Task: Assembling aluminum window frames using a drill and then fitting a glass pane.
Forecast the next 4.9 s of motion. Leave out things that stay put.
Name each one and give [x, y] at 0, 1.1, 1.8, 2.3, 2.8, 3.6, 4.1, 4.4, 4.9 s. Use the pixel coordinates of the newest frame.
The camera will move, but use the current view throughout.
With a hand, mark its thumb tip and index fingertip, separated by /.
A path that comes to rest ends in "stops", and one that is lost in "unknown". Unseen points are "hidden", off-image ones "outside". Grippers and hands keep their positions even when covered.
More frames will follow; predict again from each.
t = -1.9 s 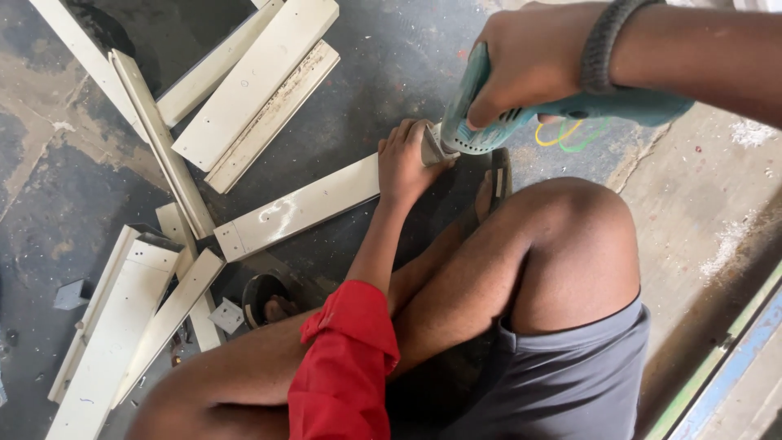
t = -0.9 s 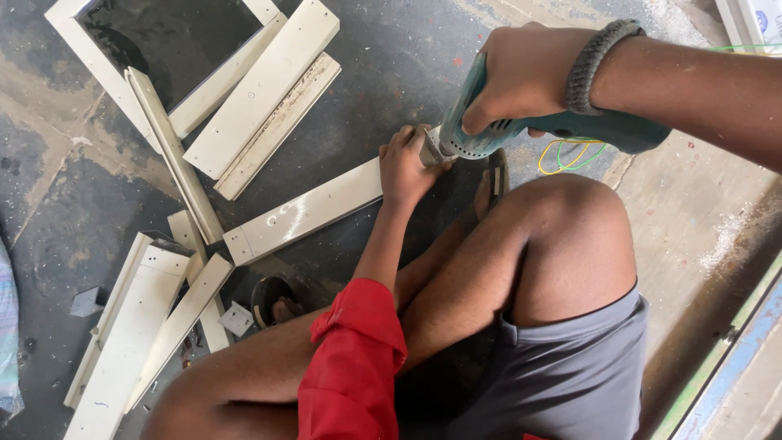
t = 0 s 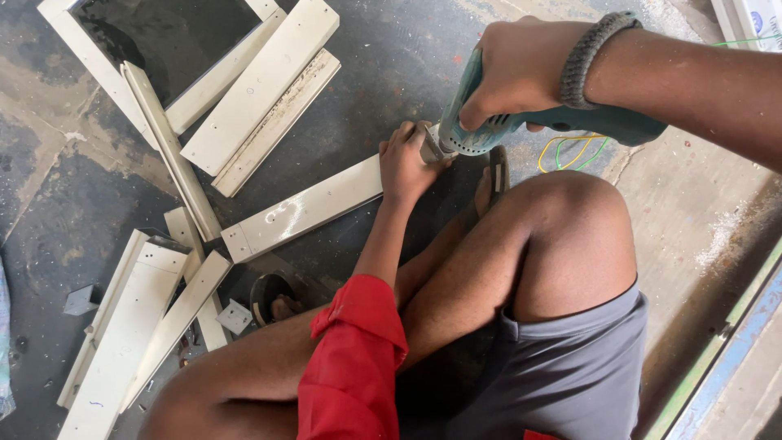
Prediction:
teal electric drill: [534, 110] [528, 110] [523, 119] [502, 121] [528, 123] [548, 74] [521, 124] [515, 157] [515, 157]
small metal corner bracket: [433, 144] [432, 143] [434, 144] [433, 146] [429, 154] hidden hidden hidden [376, 243]
left hand: [449, 162]/[429, 128] [449, 161]/[429, 127] [451, 162]/[431, 126] [451, 161]/[428, 123] [439, 159]/[429, 146] [440, 156]/[426, 161] [430, 169]/[427, 164] [418, 160]/[411, 162] [370, 214]/[396, 213]
right hand: [471, 128]/[510, 117] [473, 132]/[504, 109] [463, 140]/[503, 117] [460, 145]/[495, 117] [478, 139]/[502, 106] [550, 117]/[566, 64] [537, 165]/[529, 112] [526, 136]/[529, 70] [378, 278]/[354, 236]

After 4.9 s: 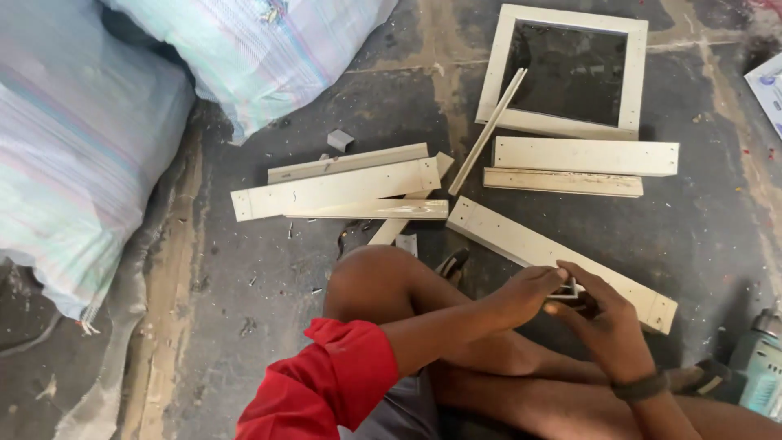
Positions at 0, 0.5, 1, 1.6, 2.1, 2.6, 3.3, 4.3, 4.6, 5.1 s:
white profile with chalk mark: [560, 260] [560, 260] [527, 239] [356, 112] [260, 124] [284, 141] [284, 141] [284, 141] hidden hidden
small metal corner bracket: [563, 287] [508, 265] [352, 124] [275, 213] [275, 242] stops
wide white aluminum profile: [586, 155] [586, 155] [586, 155] [586, 155] [586, 155] [497, 142] [504, 177] [327, 115] [290, 121] [322, 107]
stained grooved white profile: [563, 183] [563, 183] [563, 183] [563, 183] [563, 183] [563, 183] [563, 183] [343, 140] [304, 147] [329, 126]
narrow white aluminum profile: [487, 132] [487, 132] [487, 132] [487, 132] [487, 132] [487, 132] [462, 137] [321, 123] hidden hidden
left hand: [564, 268]/[575, 285] [500, 240]/[514, 255] [332, 117]/[370, 132] [287, 217]/[281, 224] [330, 262]/[329, 238] [342, 213]/[346, 205] [469, 185]/[446, 166] [342, 122]/[327, 109] [317, 151]/[332, 152] [454, 126]/[454, 105]
right hand: [556, 307]/[566, 269] [513, 262]/[517, 247] [523, 270]/[544, 227] [418, 155]/[416, 108] [358, 128]/[364, 101] [491, 199]/[494, 135] [500, 182]/[547, 156] [317, 115]/[324, 71] [297, 170]/[275, 136] [503, 110]/[521, 98]

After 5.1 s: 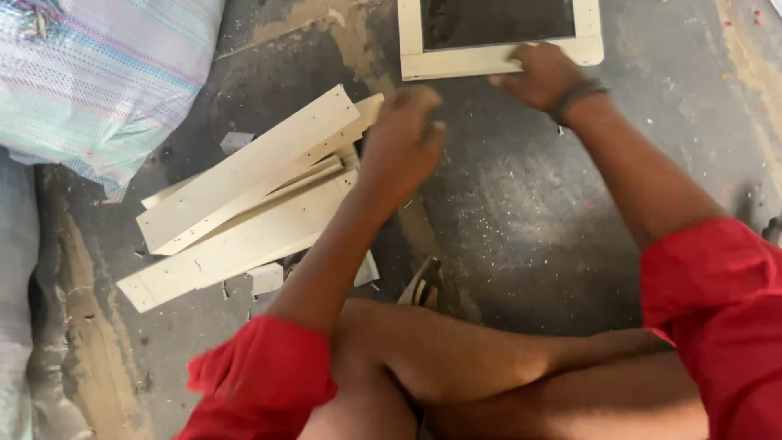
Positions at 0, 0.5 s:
white window frame with glass pane: [499, 18] [482, 27]
left hand: [439, 126]/[434, 100] [499, 106]/[475, 61]
right hand: [493, 81]/[510, 60] outside

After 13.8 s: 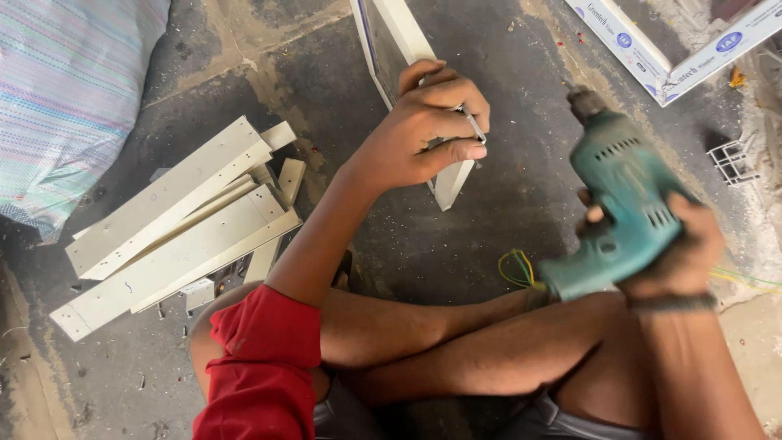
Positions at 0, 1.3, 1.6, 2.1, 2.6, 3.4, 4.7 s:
teal electric drill: [623, 196] [559, 183] stops
white window frame with glass pane: [409, 79] [407, 85] [416, 109] [382, 130] [374, 126] [475, 51] [443, 78]
left hand: [484, 156]/[474, 156] [495, 176]/[488, 162] [499, 145]/[492, 118] [374, 83]/[351, 50] [352, 86]/[344, 57] [367, 118]/[360, 91] [535, 229]/[482, 195]
right hand: [655, 179]/[605, 156] [495, 188]/[491, 216] [517, 245]/[537, 253] [470, 245]/[486, 255] [477, 193]/[478, 213] [571, 71]/[568, 68] [503, 221]/[513, 187]

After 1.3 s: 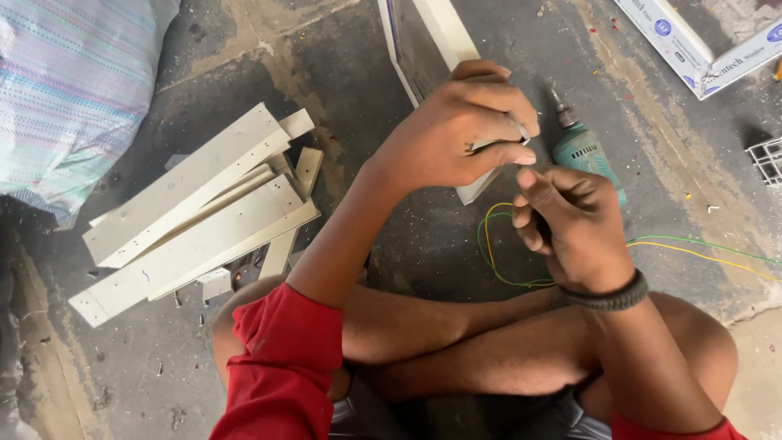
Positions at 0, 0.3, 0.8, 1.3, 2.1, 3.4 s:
white window frame with glass pane: [437, 67] [446, 93] [405, 116] [398, 112] [507, 30] [479, 59]
left hand: [530, 165]/[522, 150] [535, 133]/[528, 104] [398, 66]/[375, 31] [376, 69]/[367, 38] [389, 103]/[381, 74] [574, 224]/[514, 186]
right hand: [527, 179]/[521, 207] [548, 239]/[569, 247] [492, 236]/[508, 247] [500, 182]/[501, 203] [614, 51]/[610, 48] [531, 213]/[542, 177]

